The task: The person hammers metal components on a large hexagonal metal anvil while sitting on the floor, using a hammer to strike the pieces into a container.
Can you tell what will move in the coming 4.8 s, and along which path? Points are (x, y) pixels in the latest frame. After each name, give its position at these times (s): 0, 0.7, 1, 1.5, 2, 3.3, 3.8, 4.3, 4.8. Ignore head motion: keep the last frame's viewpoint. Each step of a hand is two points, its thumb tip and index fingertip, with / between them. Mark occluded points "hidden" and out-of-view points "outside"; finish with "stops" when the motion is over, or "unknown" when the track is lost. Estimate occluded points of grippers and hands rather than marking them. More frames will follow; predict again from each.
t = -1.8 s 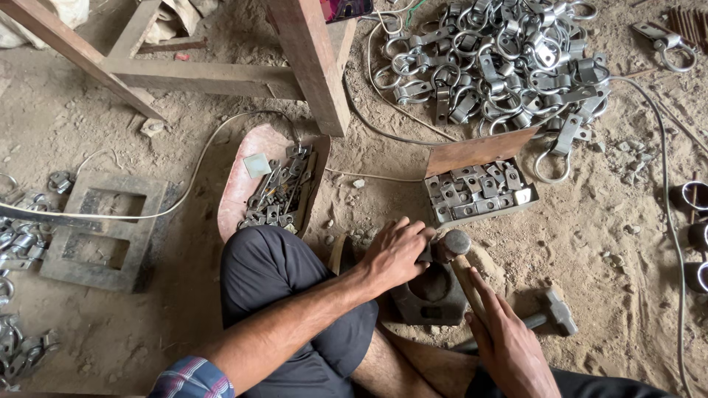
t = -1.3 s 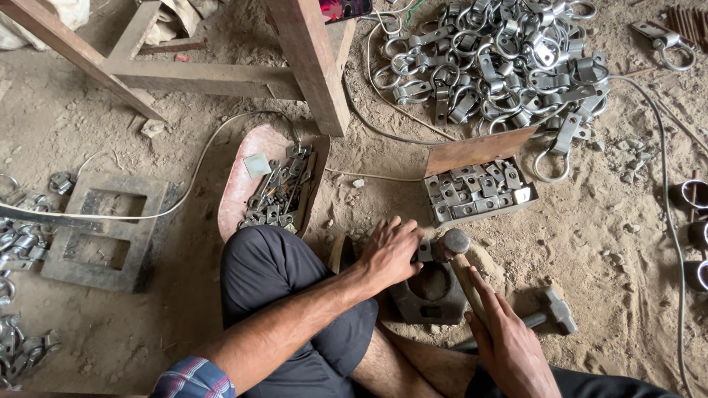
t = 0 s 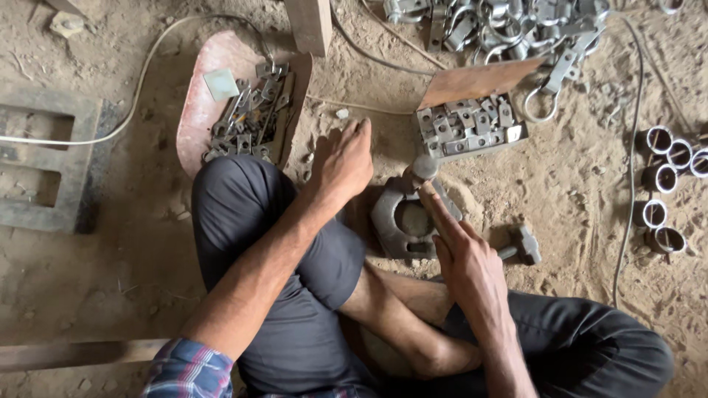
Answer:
wooden-handled hammer: (433, 198) (441, 191) (474, 184) (444, 201) (459, 196) (437, 197) (436, 208) (450, 205) (452, 202)
small metal bracket with hole: hidden hidden (417, 184) (414, 183) (411, 182) hidden (404, 169) (406, 163) (420, 172)
left hand: (363, 150)/(365, 116) (371, 173)/(376, 162) (363, 157)/(374, 137) (383, 161)/(388, 132) (404, 198)/(397, 169) (369, 162)/(375, 140) (403, 172)/(416, 168) (403, 170)/(407, 152) (411, 191)/(414, 163)
right hand: (433, 239)/(432, 190) (442, 235)/(445, 187) (466, 228)/(480, 189) (446, 243)/(445, 199) (454, 235)/(469, 195) (440, 240)/(442, 194) (435, 249)/(441, 200) (447, 245)/(453, 198) (456, 246)/(458, 199)

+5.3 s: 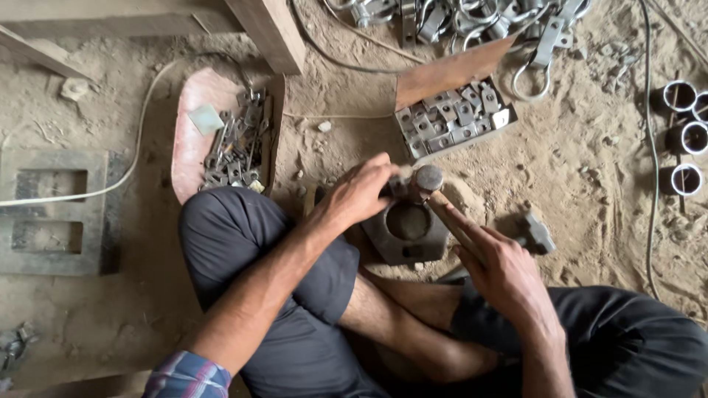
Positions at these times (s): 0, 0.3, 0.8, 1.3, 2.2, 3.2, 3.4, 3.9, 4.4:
wooden-handled hammer: (441, 206) (440, 209) (443, 208) (441, 211) (445, 218) (446, 194) (418, 193) (417, 200) (424, 203)
small metal bracket with hole: (396, 185) (393, 190) (394, 189) (393, 190) (396, 197) (389, 188) (389, 188) (383, 169) (377, 150)
left hand: (389, 200)/(393, 180) (393, 205)/(391, 179) (374, 182)/(391, 174) (386, 209)/(390, 175) (394, 211)/(386, 176) (356, 166)/(359, 149) (347, 162)/(356, 144) (390, 202)/(386, 180) (370, 164)/(372, 134)
right hand: (456, 251)/(447, 204) (451, 251)/(445, 206) (455, 254)/(453, 206) (453, 254)/(450, 208) (450, 257)/(451, 209) (444, 236)/(454, 195) (420, 233)/(419, 191) (420, 245)/(420, 195) (432, 250)/(426, 195)

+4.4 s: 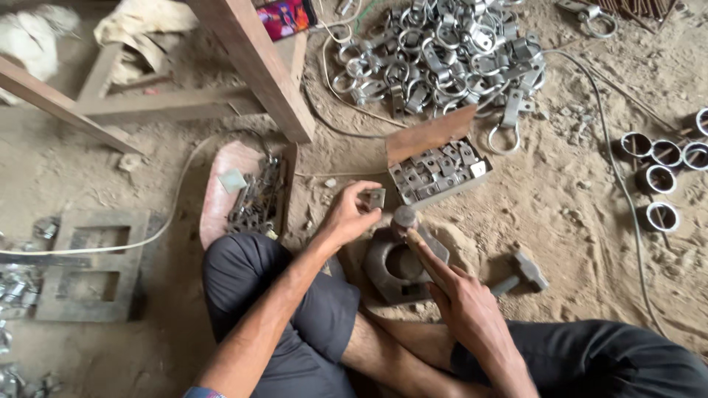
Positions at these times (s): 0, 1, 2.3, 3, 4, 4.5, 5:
wooden-handled hammer: (417, 243) (420, 249) (427, 251) (422, 254) (429, 248) (423, 237) (401, 244)
small metal bracket with hole: hidden hidden hidden (245, 156) (377, 230) (377, 234) (377, 216)
left hand: (375, 213)/(376, 188) (429, 190)/(430, 184) (269, 165)/(267, 153) (257, 152)/(257, 149) (382, 215)/(384, 212) (344, 170)/(345, 158) (382, 215)/(394, 203)
right hand: (428, 287)/(419, 236) (433, 293)/(424, 242) (438, 296)/(431, 247) (430, 299)/(423, 250) (439, 285)/(433, 247) (425, 272)/(422, 236) (412, 286)/(403, 240)

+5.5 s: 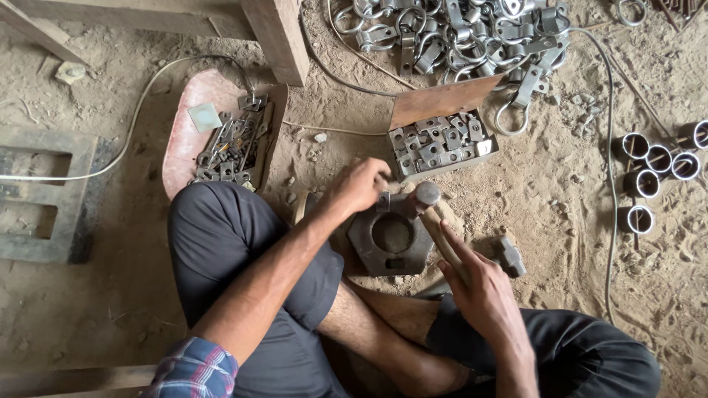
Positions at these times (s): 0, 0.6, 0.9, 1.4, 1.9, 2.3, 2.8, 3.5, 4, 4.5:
wooden-handled hammer: (436, 223) (406, 217) (415, 221) (435, 224) (443, 223) (440, 222) (447, 226) (445, 229) (446, 228) (443, 234)
small metal bracket with hole: (383, 200) (387, 200) (389, 200) (392, 200) (394, 194) (396, 196) (401, 195) (402, 202) stops
left hand: (378, 186)/(386, 177) (357, 160)/(371, 149) (377, 205)/(395, 184) (386, 206)/(392, 191) (386, 198)/(395, 190) (388, 202)/(394, 193) (392, 203)/(394, 181) (389, 215)/(391, 190) (387, 214)/(387, 191) (382, 212)/(385, 193)
right hand: (441, 264)/(447, 223) (411, 261)/(412, 213) (416, 262)/(421, 214) (442, 265)/(451, 220) (453, 266)/(463, 224) (450, 267)/(460, 229) (458, 271)/(463, 221) (454, 272)/(460, 227) (459, 269)/(463, 226) (452, 270)/(449, 219)

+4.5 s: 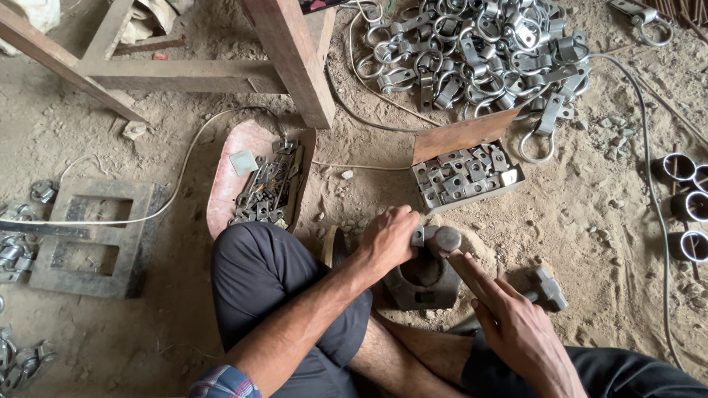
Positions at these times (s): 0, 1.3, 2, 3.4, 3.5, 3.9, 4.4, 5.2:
wooden-handled hammer: (461, 265) (460, 267) (464, 266) (446, 257) (449, 262) (451, 266) stops
left hand: (404, 244)/(406, 225) (404, 242)/(410, 223) (402, 255)/(397, 227) (415, 252)/(411, 230) (412, 247)/(411, 227) (411, 260)/(413, 229) (406, 251)/(413, 229) (405, 252)/(412, 229)
right hand: (473, 302)/(467, 250) (472, 302)/(472, 248) (471, 296)/(464, 247) (445, 294)/(445, 245) (453, 295)/(455, 248) (453, 300)/(462, 249) stops

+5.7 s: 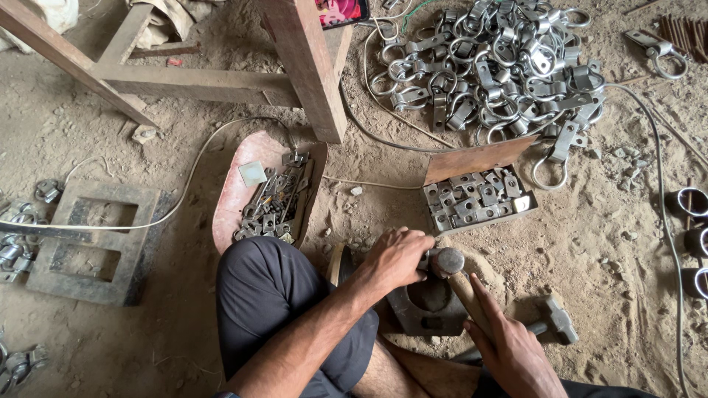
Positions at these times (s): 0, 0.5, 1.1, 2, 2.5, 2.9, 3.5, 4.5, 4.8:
wooden-handled hammer: (462, 287) (463, 288) (463, 288) (464, 289) (472, 282) (478, 264) (452, 267) (468, 286) (469, 286)
left hand: (419, 275)/(421, 246) (417, 271)/(423, 245) (417, 271)/(423, 246) (416, 265)/(416, 242) (390, 230)/(395, 219) (380, 215)/(387, 215) (426, 258)/(428, 235) (418, 252)/(423, 240) (416, 251)/(420, 242)
right hand: (464, 321)/(475, 270) (464, 321)/(474, 271) (465, 321)/(476, 269) (466, 322)/(478, 270) (477, 320)/(468, 271) (467, 297)/(479, 259) (455, 305)/(450, 255) (472, 322)/(481, 268) (470, 321)/(482, 269)

